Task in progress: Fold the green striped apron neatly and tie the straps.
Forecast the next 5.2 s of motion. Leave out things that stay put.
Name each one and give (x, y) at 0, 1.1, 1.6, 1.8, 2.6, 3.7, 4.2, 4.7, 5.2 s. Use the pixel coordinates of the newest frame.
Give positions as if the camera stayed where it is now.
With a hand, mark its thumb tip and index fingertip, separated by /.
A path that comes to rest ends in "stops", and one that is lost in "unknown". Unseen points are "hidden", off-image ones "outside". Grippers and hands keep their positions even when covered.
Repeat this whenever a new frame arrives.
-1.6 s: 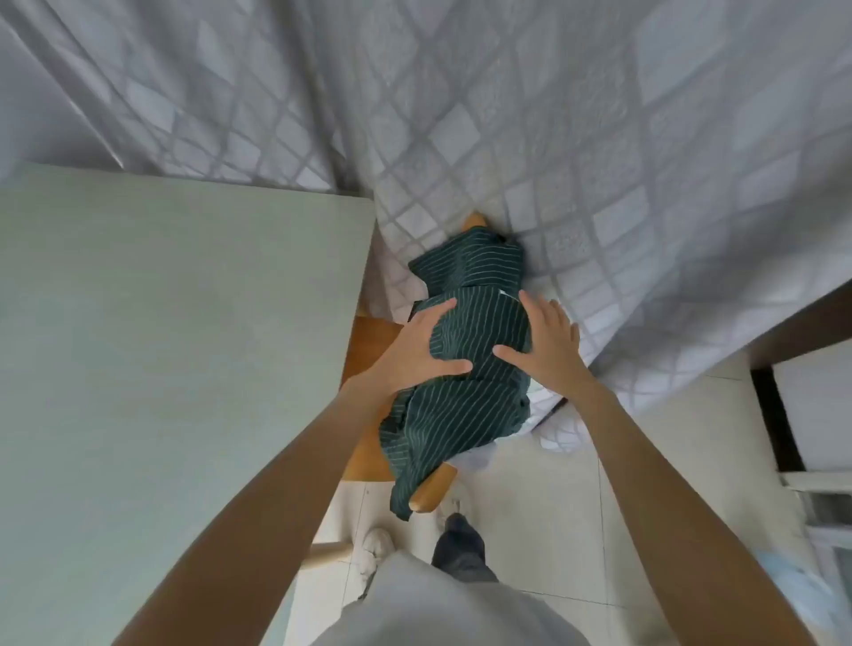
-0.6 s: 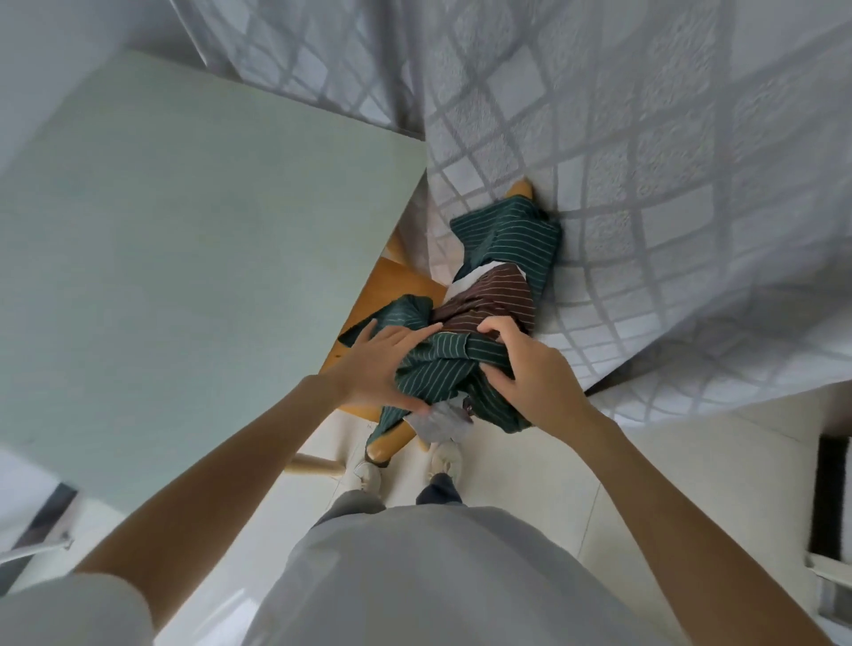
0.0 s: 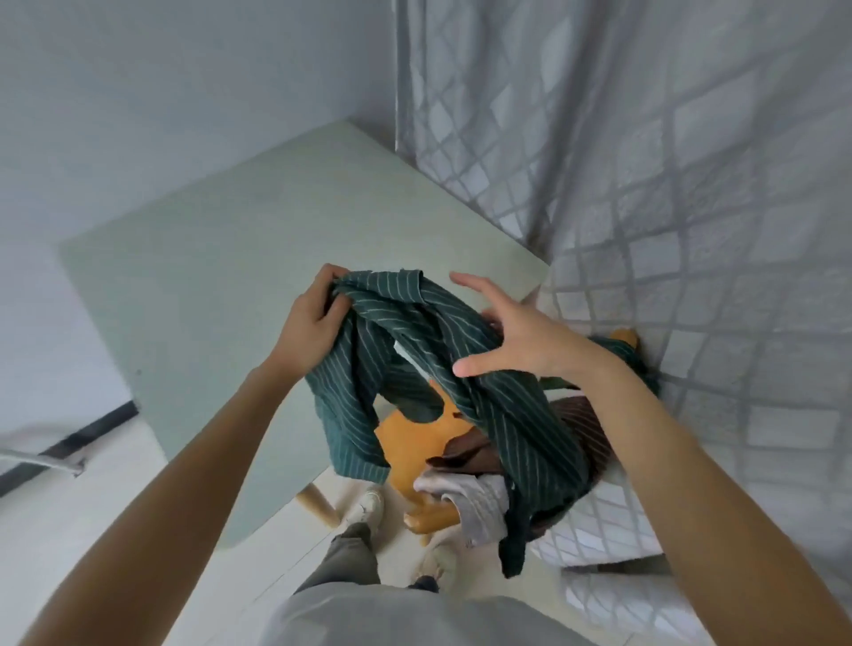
green striped apron: (433, 340) (265, 293) (269, 317) (260, 316) (228, 289) (291, 278) (300, 270) (281, 237) (293, 254)
left hand: (346, 290)/(356, 290) (248, 331)/(242, 298) (243, 374)/(255, 354) (237, 380)/(232, 358) (118, 263)/(121, 265) (276, 233)/(264, 208) (286, 217)/(272, 194) (263, 273)/(263, 271) (231, 349)/(244, 330)
right hand: (450, 371)/(443, 283) (316, 313)/(310, 288) (320, 361)/(320, 330) (265, 365)/(257, 331) (281, 239)/(286, 236) (313, 243)/(329, 221) (323, 228)/(337, 201) (298, 305)/(311, 303) (340, 357)/(332, 348)

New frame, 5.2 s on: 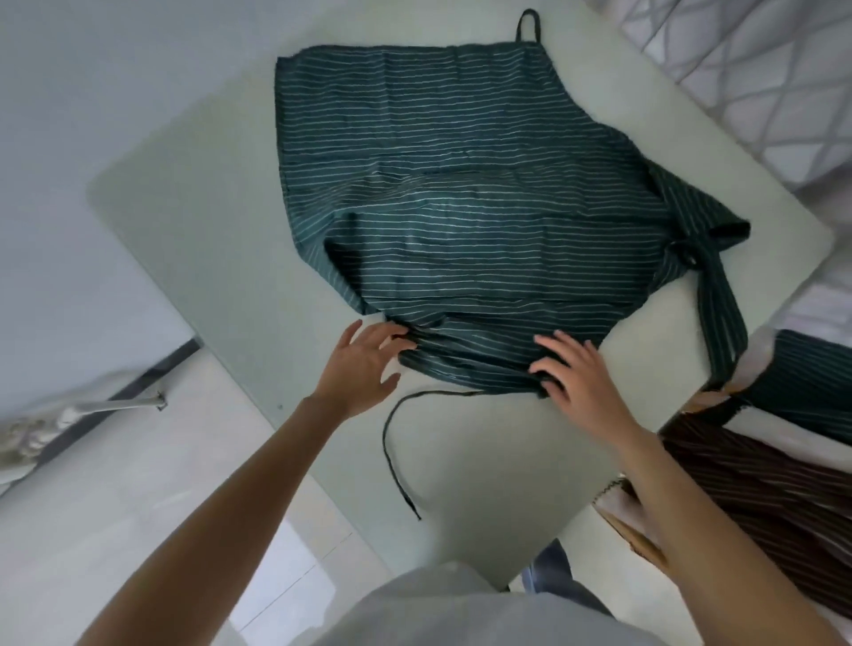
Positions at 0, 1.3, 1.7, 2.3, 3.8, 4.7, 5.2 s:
green striped apron: (473, 226) (460, 289) (446, 281) (474, 270) (494, 290) (498, 330) (475, 416)
left hand: (398, 375)/(408, 345) (458, 379)/(453, 332) (520, 326)/(502, 294) (598, 347)/(586, 278) (456, 447)/(439, 421) (347, 498)/(368, 483) (301, 528)/(306, 520)
right hand: (544, 386)/(533, 374) (556, 389)/(558, 348) (611, 327)/(612, 307) (745, 248)/(748, 241) (516, 505)/(527, 460) (588, 494)/(581, 483) (570, 524)/(564, 526)

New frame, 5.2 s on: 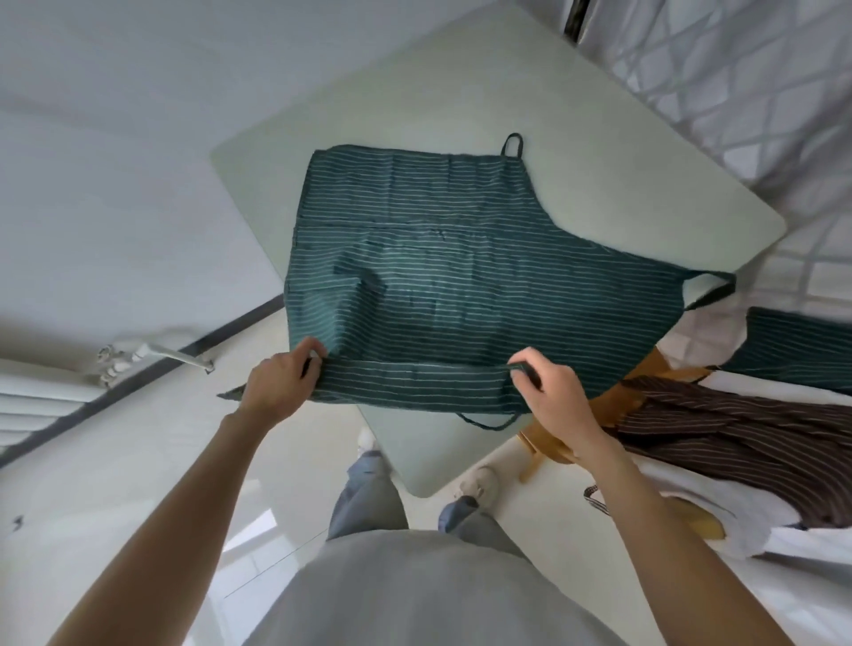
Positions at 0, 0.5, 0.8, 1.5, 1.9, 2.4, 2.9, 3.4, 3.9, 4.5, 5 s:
green striped apron: (453, 293) (430, 238) (432, 231) (433, 238) (434, 232) (434, 232) (432, 234) (443, 232) (447, 236) (453, 236) (441, 242)
left hand: (313, 352)/(318, 355) (323, 189)/(319, 191) (334, 144)/(339, 145) (353, 147)/(357, 141) (437, 211)/(443, 193) (430, 277)/(446, 249) (479, 323)/(490, 306) (485, 328)/(483, 311) (488, 331)/(482, 311) (484, 336)/(484, 311) (475, 340)/(477, 320)
right hand: (514, 369)/(509, 371) (534, 185)/(540, 187) (527, 141)/(532, 147) (514, 154)/(525, 152) (516, 248)/(524, 236) (487, 310)/(498, 307) (535, 361)/(552, 349) (639, 309)/(638, 304) (614, 362)/(613, 361) (616, 370)/(613, 366) (601, 367)/(611, 365)

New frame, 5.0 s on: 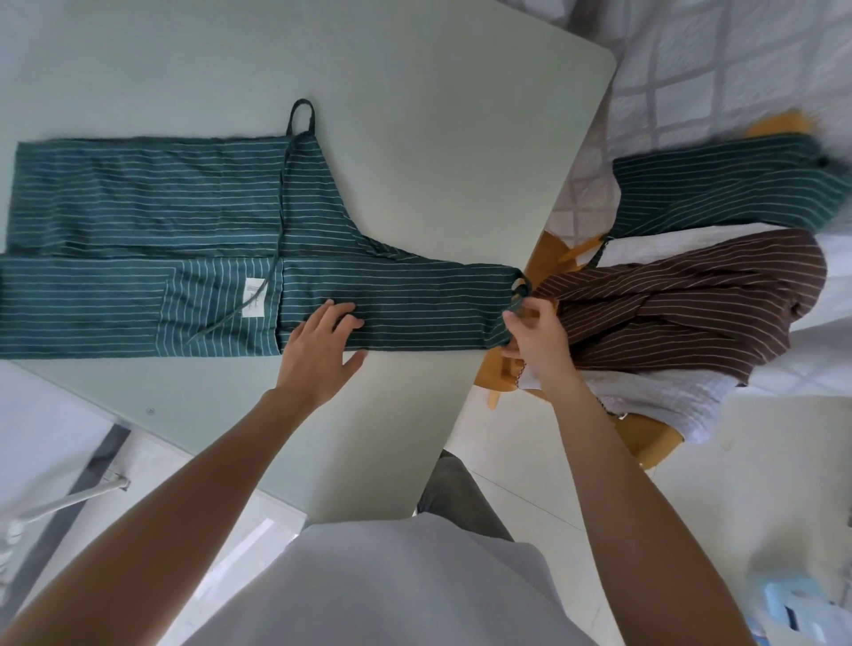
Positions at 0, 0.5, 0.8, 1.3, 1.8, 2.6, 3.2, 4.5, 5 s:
green striped apron: (260, 262) (255, 263) (256, 255) (239, 243) (256, 259) (231, 275) (240, 228) (223, 207) (250, 215)
left hand: (365, 351)/(357, 325) (366, 351)/(364, 328) (267, 294)/(253, 278) (407, 172)/(407, 140) (245, 327)/(234, 286) (73, 355)/(74, 346) (59, 200)/(61, 198) (297, 258)/(307, 223) (298, 260)/(299, 223)
right hand: (505, 312)/(515, 301) (549, 267)/(542, 244) (419, 296)/(404, 270) (404, 316)/(402, 276) (381, 356)/(387, 299) (291, 360)/(290, 340) (304, 169)/(314, 174) (444, 208)/(454, 181) (473, 207)/(498, 185)

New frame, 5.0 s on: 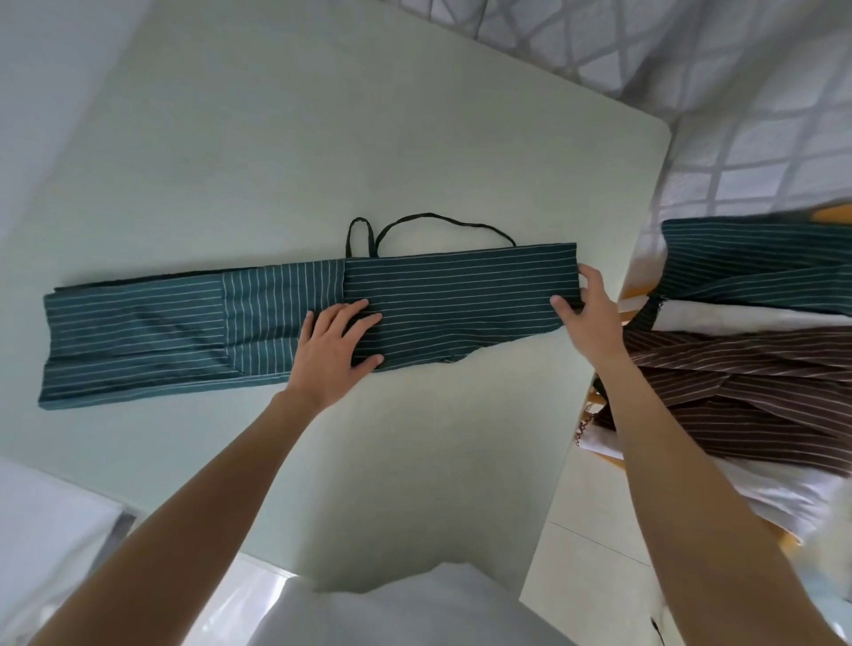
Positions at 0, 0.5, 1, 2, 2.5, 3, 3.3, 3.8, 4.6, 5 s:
green striped apron: (326, 313) (333, 319) (338, 317) (371, 306) (430, 325) (472, 314) (474, 321) (475, 321) (487, 357) (500, 305)
left hand: (378, 356)/(375, 316) (317, 353)/(322, 329) (135, 385)/(98, 370) (453, 326)/(451, 307) (364, 381)/(320, 335) (369, 386)/(368, 336) (373, 388)/(387, 350) (345, 294)/(362, 258) (442, 405)/(436, 400) (475, 230)/(472, 233)
right hand: (553, 294)/(574, 268) (474, 328)/(484, 304) (277, 361)/(290, 311) (520, 301)/(488, 297) (501, 319)/(518, 302) (591, 296)/(605, 273) (586, 305)/(593, 301) (454, 380)/(451, 356) (534, 420)/(522, 377) (527, 371)/(527, 379)

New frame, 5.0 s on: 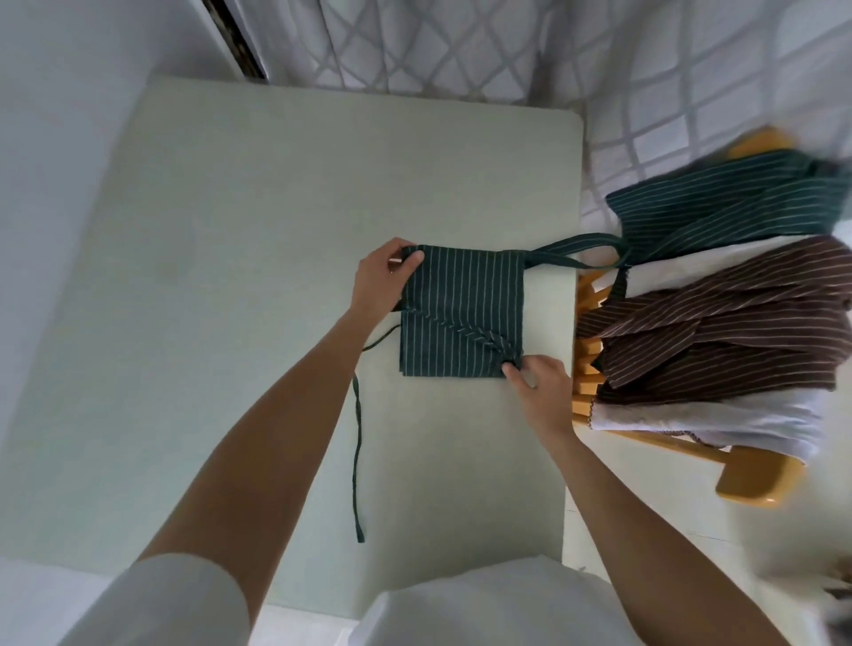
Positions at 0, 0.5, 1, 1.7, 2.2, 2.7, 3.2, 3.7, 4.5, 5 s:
green striped apron: (462, 312) (466, 323) (472, 331) (466, 318) (465, 305) (440, 361) (435, 363) (449, 398) (464, 408) (523, 344)
left hand: (420, 252)/(420, 255) (423, 273)/(417, 273) (459, 350)/(454, 314) (436, 386)/(427, 316) (412, 294)/(407, 307) (425, 362)/(413, 337) (443, 389)/(416, 345) (438, 434)/(425, 383) (448, 425)/(438, 392) (413, 437)/(419, 444)
right hand: (507, 366)/(510, 373) (517, 358)/(515, 366) (515, 364)/(514, 336) (512, 328)/(509, 326) (502, 292)/(525, 274) (473, 395)/(481, 401) (454, 382)/(443, 339) (471, 435)/(466, 373) (468, 435)/(474, 405) (518, 372)/(525, 357)

